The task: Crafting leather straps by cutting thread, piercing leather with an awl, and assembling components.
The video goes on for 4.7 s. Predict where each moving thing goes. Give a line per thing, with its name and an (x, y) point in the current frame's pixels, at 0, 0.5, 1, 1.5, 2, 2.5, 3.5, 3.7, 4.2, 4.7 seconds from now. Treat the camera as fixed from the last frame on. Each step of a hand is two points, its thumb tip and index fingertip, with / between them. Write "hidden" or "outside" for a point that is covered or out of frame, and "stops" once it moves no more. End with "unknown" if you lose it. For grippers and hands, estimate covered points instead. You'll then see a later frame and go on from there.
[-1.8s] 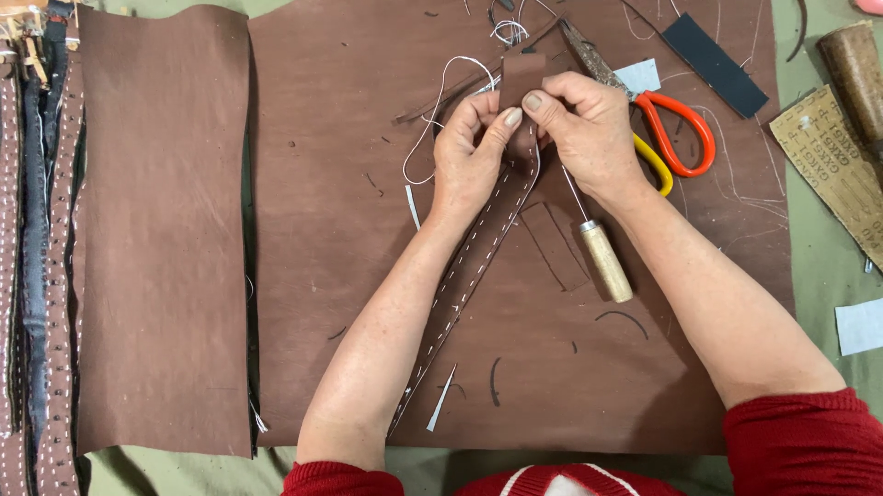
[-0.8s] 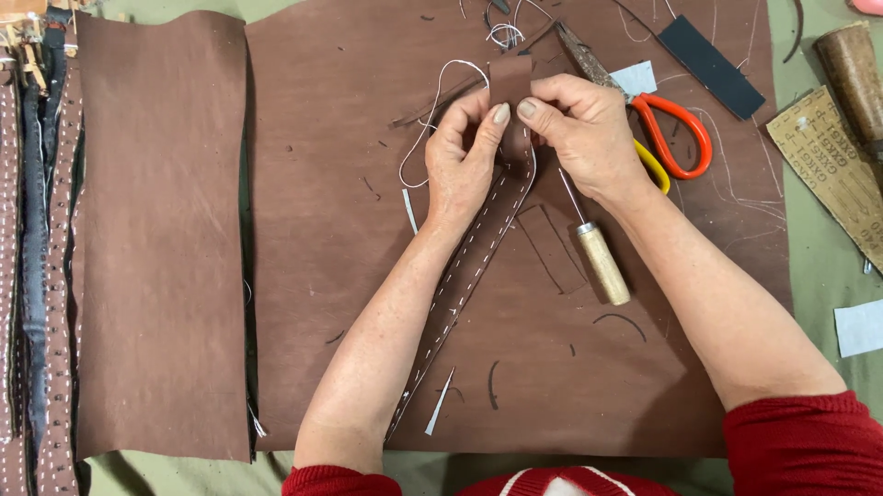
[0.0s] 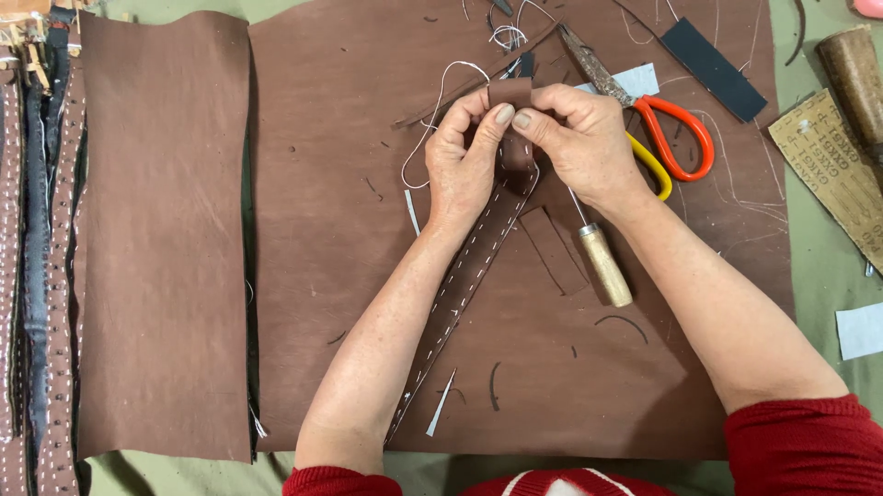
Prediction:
brown leather strap with white stitching: (476, 248) (488, 238) (499, 227) (453, 244) (428, 274) (476, 226) stops
small brown leather piece with dark backing: hidden hidden hidden hidden hidden hidden (548, 92) (548, 92) (545, 143) (537, 123)
left hand: (506, 111)/(507, 96) (564, 168)/(548, 148) (484, 300)/(474, 297) (345, 402)/(345, 400) (399, 294)/(398, 272) (527, 107)/(512, 93) (506, 99)/(503, 92) stops
right hand: (513, 117)/(511, 110) (569, 65)/(571, 79) (611, 44)/(609, 65) (584, 64)/(582, 80) (545, 93)/(550, 116) (536, 90)/(531, 104) (542, 231)/(547, 202) (536, 225)/(520, 202) (582, 133)/(561, 112) (556, 125)/(550, 114)

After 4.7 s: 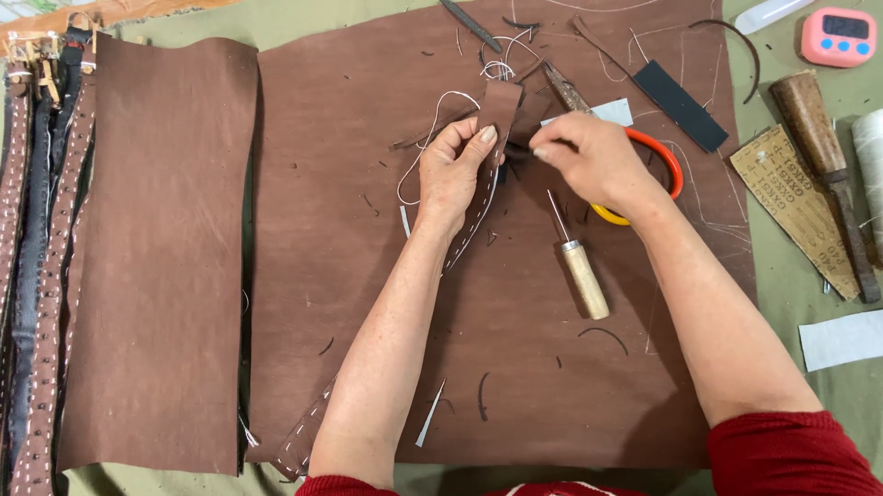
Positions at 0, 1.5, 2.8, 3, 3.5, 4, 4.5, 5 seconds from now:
brown leather strap with white stitching: (462, 240) (470, 240) (467, 243) (467, 242) (473, 240) (473, 240) (487, 220) (507, 188)
small brown leather piece with dark backing: (521, 149) (497, 119) (486, 115) (488, 115) (494, 122) (494, 121) (506, 121) (519, 124)
left hand: (493, 128)/(491, 122) (511, 140)/(500, 136) (502, 130)/(488, 130) (508, 132)/(492, 130) (518, 136)/(502, 130) (516, 136)/(500, 129) (522, 144)/(501, 117) (522, 143)/(511, 127)
right hand: (539, 150)/(533, 141) (540, 129)/(535, 113) (536, 129)/(533, 110) (534, 130)/(536, 112) (528, 131)/(537, 113) (530, 129)/(532, 111) (529, 136)/(538, 125) (530, 134)/(544, 128)

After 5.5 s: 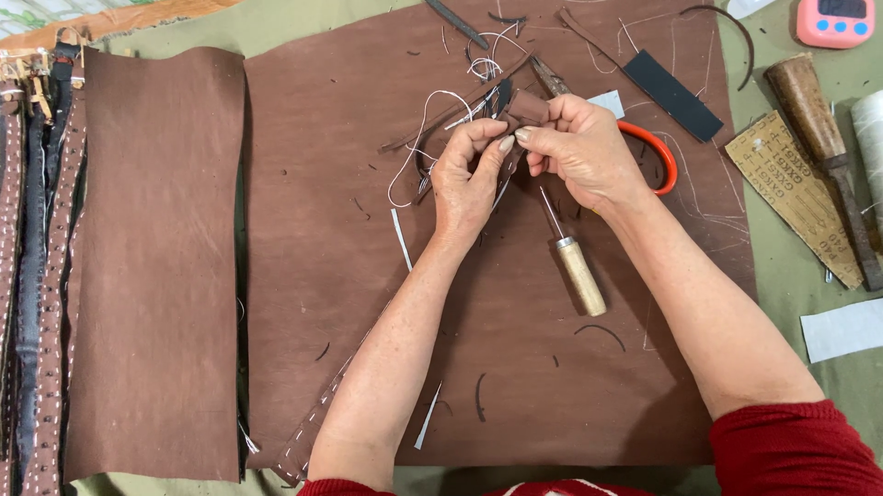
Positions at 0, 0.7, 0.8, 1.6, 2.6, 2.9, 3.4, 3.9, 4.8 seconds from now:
brown leather strap with white stitching: (502, 186) (501, 186) (499, 187) (473, 235) (483, 222) (478, 229) (472, 235) stops
small brown leather piece with dark backing: (513, 124) (518, 124) (517, 125) (508, 129) (506, 129) (508, 130) (506, 131) (508, 131) (572, 60)
right hand: (517, 133)/(532, 125) (521, 131)/(541, 122) (520, 129)/(539, 125) (517, 131)/(526, 126) (519, 116)/(521, 123) (521, 119)/(528, 123) (520, 124)/(524, 124) (521, 133)/(530, 120) (584, 89)/(600, 65)

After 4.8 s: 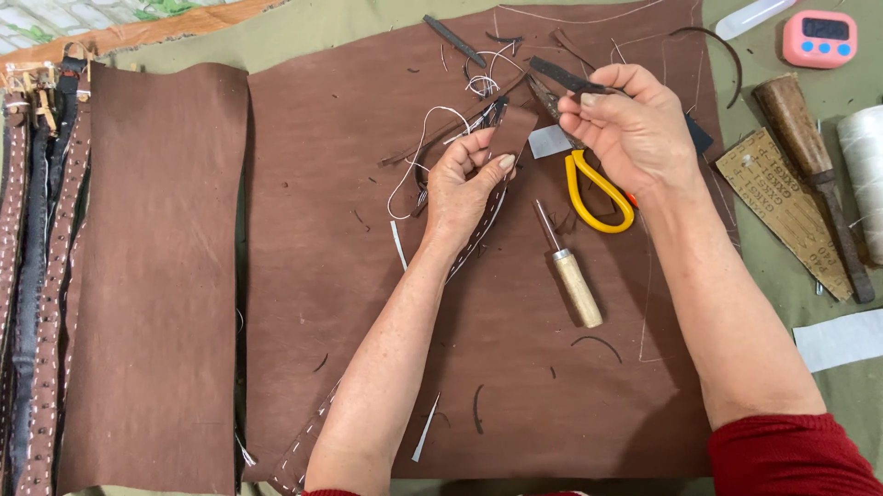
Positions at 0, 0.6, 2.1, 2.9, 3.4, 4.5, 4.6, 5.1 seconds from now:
small brown leather piece with dark backing: (568, 79) (488, 135) stops
left hand: (508, 159)/(493, 130) (503, 162)/(493, 152) (509, 157)/(498, 146) (516, 155)/(501, 147) (502, 142)/(498, 153) (488, 142)/(488, 158) (491, 143)/(492, 158) (495, 142)/(497, 156)
right hand: (580, 106)/(596, 83) (511, 174)/(502, 149) (524, 150)/(520, 137) (524, 145)/(518, 132) (523, 145)/(519, 133) (532, 138)/(537, 116) (532, 141)/(536, 118) (526, 145)/(527, 130)

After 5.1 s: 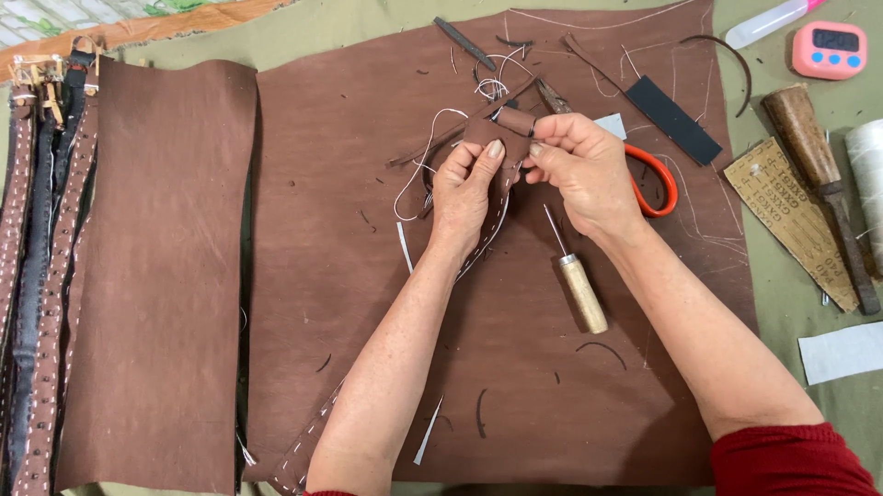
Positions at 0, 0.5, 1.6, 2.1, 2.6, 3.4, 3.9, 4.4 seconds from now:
small brown leather piece with dark backing: (498, 136) (500, 140) (512, 146) (512, 147) (510, 147) (507, 147) (511, 149) (507, 141)
left hand: (502, 143)/(503, 157) (506, 145)/(507, 157) (494, 143)/(493, 127) (528, 161)/(515, 136) (519, 154)/(513, 140) (518, 153)/(514, 141) (488, 136)/(498, 125) (503, 145)/(490, 125)

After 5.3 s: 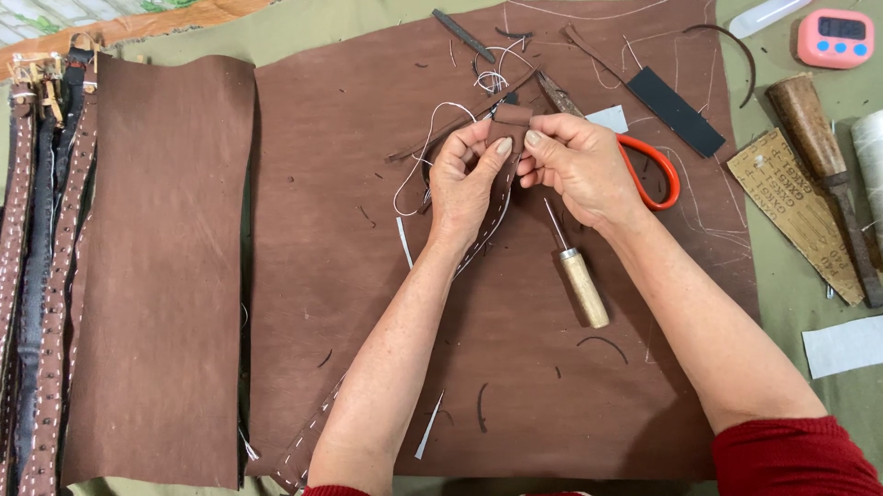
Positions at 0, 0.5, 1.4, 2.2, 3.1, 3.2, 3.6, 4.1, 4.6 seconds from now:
brown leather strap with white stitching: (472, 249) (474, 250) (466, 248) (466, 249) (469, 245) (470, 243) (469, 244) (441, 249) (449, 248)
small brown leather piece with dark backing: (508, 135) (510, 142) (482, 128) (483, 127) (488, 128) (489, 128) (488, 127) (421, 110) (449, 118)
black rectangular leather piece: (675, 112) (675, 112) (675, 112) (703, 134) (650, 117) (645, 115) (652, 68) (627, 122) (627, 122)
thin brown leather offcut strip: (595, 55) (595, 55) (595, 55) (591, 58) (602, 39) (634, 40) (671, 27) (595, 58) (595, 58)
left hand: (509, 140)/(492, 119) (515, 146)/(508, 134) (482, 132)/(486, 126) (483, 131)/(485, 127) (488, 137)/(488, 131) (489, 135)/(489, 131) (488, 132)/(491, 125) (423, 117)/(428, 126) (450, 123)/(451, 124)
right hand: (526, 132)/(524, 131) (524, 138)/(524, 127) (705, 50)/(708, 46) (609, 95)/(614, 72) (628, 75)/(621, 76) (634, 62)/(629, 69) (662, 50)/(659, 51) (523, 147)/(506, 147) (525, 138)/(524, 126)

